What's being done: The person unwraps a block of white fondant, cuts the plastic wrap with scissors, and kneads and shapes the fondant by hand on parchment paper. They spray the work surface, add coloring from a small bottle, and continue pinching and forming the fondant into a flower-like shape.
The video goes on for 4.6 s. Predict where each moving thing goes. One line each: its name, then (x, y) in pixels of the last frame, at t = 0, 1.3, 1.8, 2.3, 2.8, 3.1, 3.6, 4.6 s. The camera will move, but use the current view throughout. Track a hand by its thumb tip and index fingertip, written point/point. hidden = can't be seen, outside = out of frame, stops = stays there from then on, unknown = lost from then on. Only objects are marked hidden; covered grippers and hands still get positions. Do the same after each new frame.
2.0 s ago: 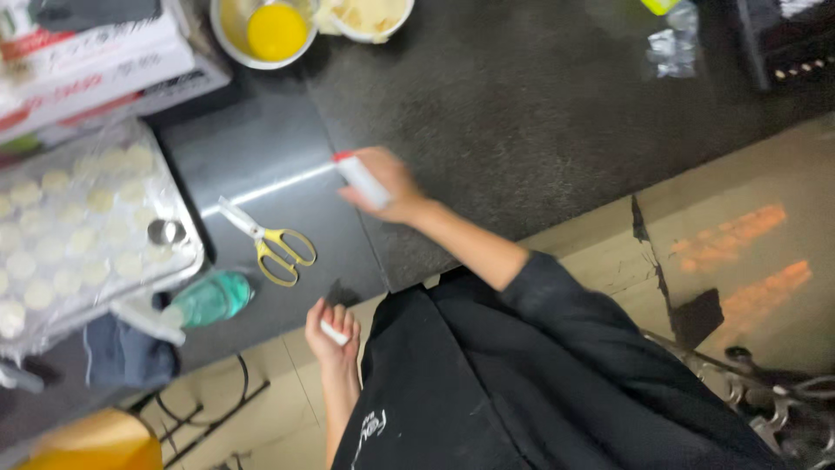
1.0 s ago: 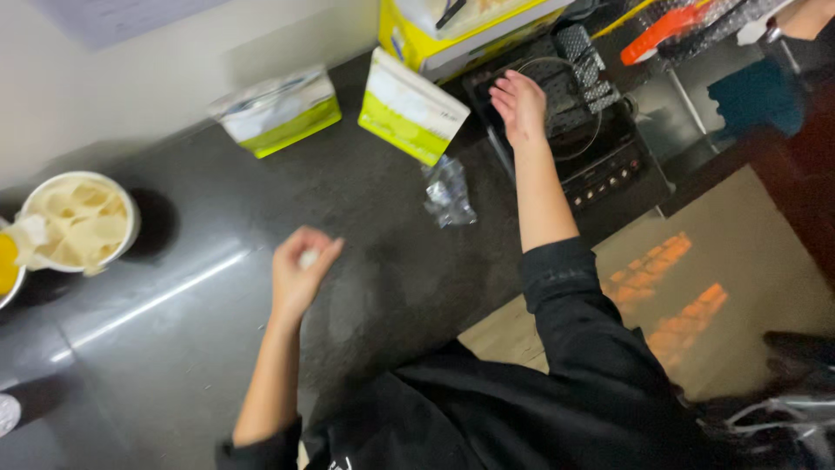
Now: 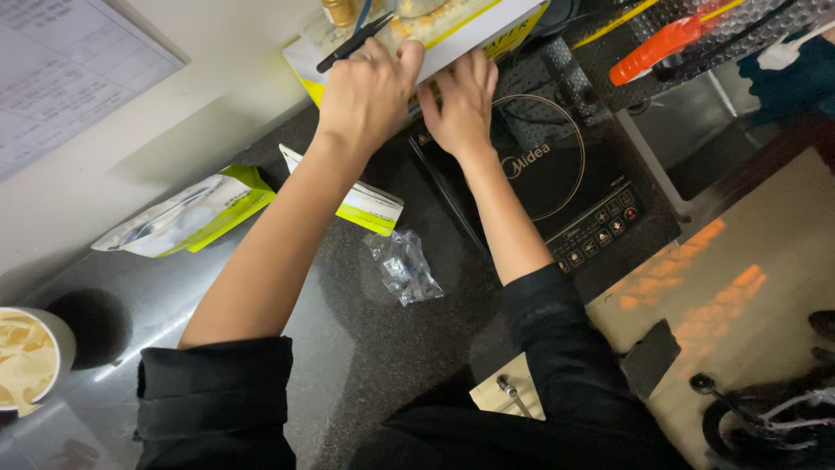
parchment paper sheet: hidden hidden (488, 79) (470, 102) (483, 118) (528, 102) (565, 159) (469, 219)
yellow and white parchment paper box: (424, 37) (417, 27) (407, 20) (405, 21) (406, 29) (407, 29) (400, 42) (396, 68)
left hand: (397, 75)/(392, 55) (385, 84)/(384, 43) (388, 64)/(390, 45) (385, 70)/(390, 45) (387, 71)/(392, 47) (387, 73)/(391, 48) (388, 81)/(395, 51) (379, 111)/(387, 85)
right hand: (422, 82)/(429, 55) (417, 58)/(416, 41) (467, 148)/(471, 151) (547, 96)/(548, 53) (590, 141)/(586, 123) (648, 95)/(638, 93) (665, 190)/(656, 171) (548, 308)/(549, 319)

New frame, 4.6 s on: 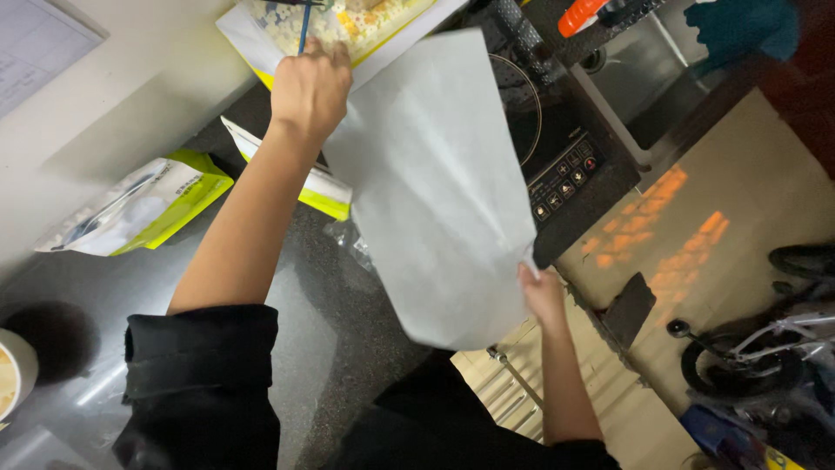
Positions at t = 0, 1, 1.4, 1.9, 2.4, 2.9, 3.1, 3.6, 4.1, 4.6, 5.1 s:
white fondant: hidden outside outside (226, 458) (219, 467) (223, 458) (220, 458) outside outside outside outside
parchment paper sheet: (437, 189) (310, 394) (222, 466) (210, 427) stops
left hand: (328, 81)/(332, 52) outside outside (227, 457)/(211, 451) outside (235, 461)/(217, 462) (234, 458)/(215, 458) outside outside outside outside
right hand: (523, 268)/(525, 279) outside outside (247, 428)/(217, 413) (231, 466)/(203, 467) (233, 456)/(210, 457) (229, 458)/(210, 457) outside outside outside outside

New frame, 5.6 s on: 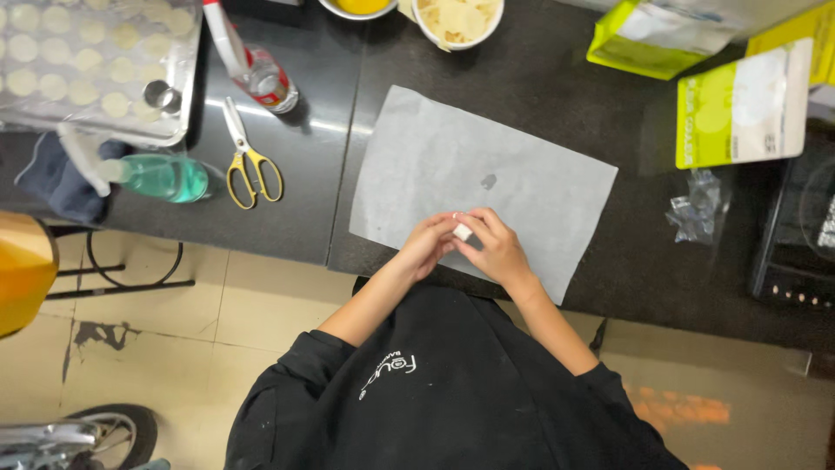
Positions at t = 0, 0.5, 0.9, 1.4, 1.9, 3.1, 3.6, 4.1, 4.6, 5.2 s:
white fondant: (462, 231) (448, 214) (443, 223) (454, 227) (440, 234) (470, 214) (441, 209) (442, 214) (468, 232) (471, 187)
left hand: (452, 217)/(463, 215) (433, 208)/(441, 206) (434, 197)/(458, 209) (456, 192)/(472, 209) (443, 194)/(452, 224) (452, 189)/(467, 206) (449, 208)/(453, 212) (436, 212)/(442, 214) (460, 230)/(461, 231) (455, 184)/(463, 186)
right hand: (458, 242)/(461, 214) (449, 218)/(452, 200) (437, 225)/(445, 214) (445, 236)/(452, 215) (446, 236)/(444, 209) (473, 186)/(469, 206) (445, 198)/(448, 202) (437, 222)/(435, 211) (463, 235)/(461, 221) (481, 184)/(486, 163)

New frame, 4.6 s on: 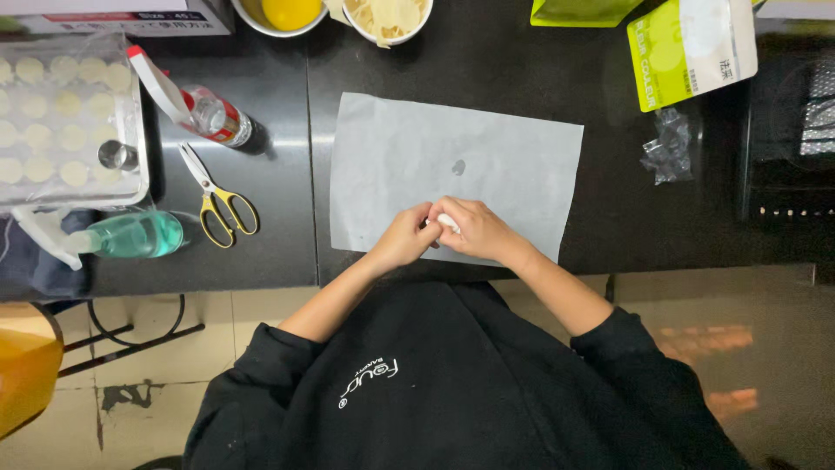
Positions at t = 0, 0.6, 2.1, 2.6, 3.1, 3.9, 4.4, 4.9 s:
white fondant: (446, 223) (437, 180) (466, 186) (456, 189) (456, 206) (457, 214) (438, 202) (430, 193)
left hand: (439, 223)/(440, 224) (421, 180)/(430, 181) (434, 196)/(437, 185) (465, 203)/(460, 184) (459, 210)/(456, 206) (445, 212)/(459, 214) (426, 198)/(434, 200) (426, 198)/(431, 189)
right hand: (441, 228)/(436, 215) (445, 176)/(446, 153) (468, 188)/(463, 163) (469, 193)/(460, 180) (459, 217)/(458, 202) (473, 212)/(480, 204) (443, 216)/(445, 208) (438, 208)/(437, 185)

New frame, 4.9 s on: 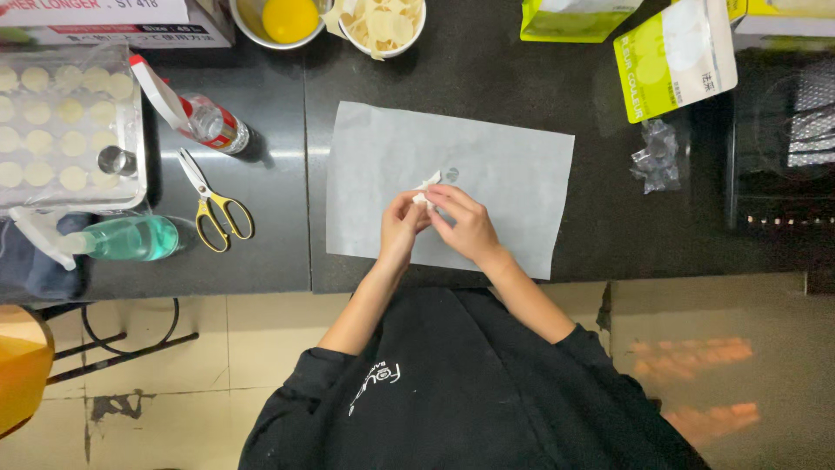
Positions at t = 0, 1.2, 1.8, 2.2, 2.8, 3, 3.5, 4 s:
white fondant: (423, 198) (463, 189) (439, 198) (439, 198) (432, 191) (438, 193) (438, 200) (425, 213)
left hand: (419, 204)/(424, 195) (412, 197)/(417, 197) (434, 207)/(434, 195) (434, 211)/(428, 187) (435, 202)/(435, 183) (432, 207)/(438, 191) (438, 209)/(440, 191) (429, 217)/(427, 204)
right hand: (429, 212)/(428, 190) (475, 184)/(471, 174) (452, 209)/(439, 178) (438, 202)/(430, 185) (439, 204)/(436, 183) (443, 210)/(439, 182) (445, 217)/(435, 185) (433, 223)/(424, 201)

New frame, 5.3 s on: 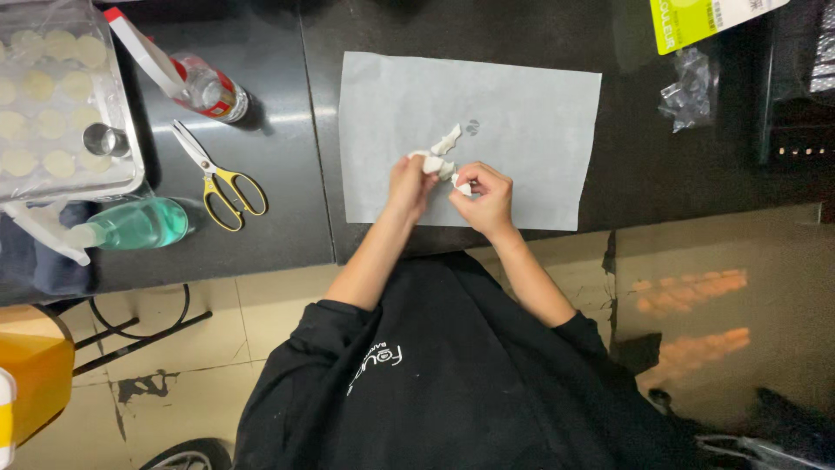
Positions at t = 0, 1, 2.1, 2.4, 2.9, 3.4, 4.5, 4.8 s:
white fondant: (432, 164) (442, 151) (467, 143) (465, 143) (422, 156) (423, 186) outside outside
left hand: (428, 155)/(433, 154) (444, 163)/(439, 146) (465, 149)/(467, 144) (459, 143)/(469, 138) (433, 156)/(425, 154) (415, 165)/(427, 163) outside outside
right hand: (456, 182)/(461, 179) (454, 161)/(451, 141) (474, 148)/(473, 138) (482, 136)/(479, 133) (478, 172)/(473, 151) (433, 186)/(432, 173) outside outside

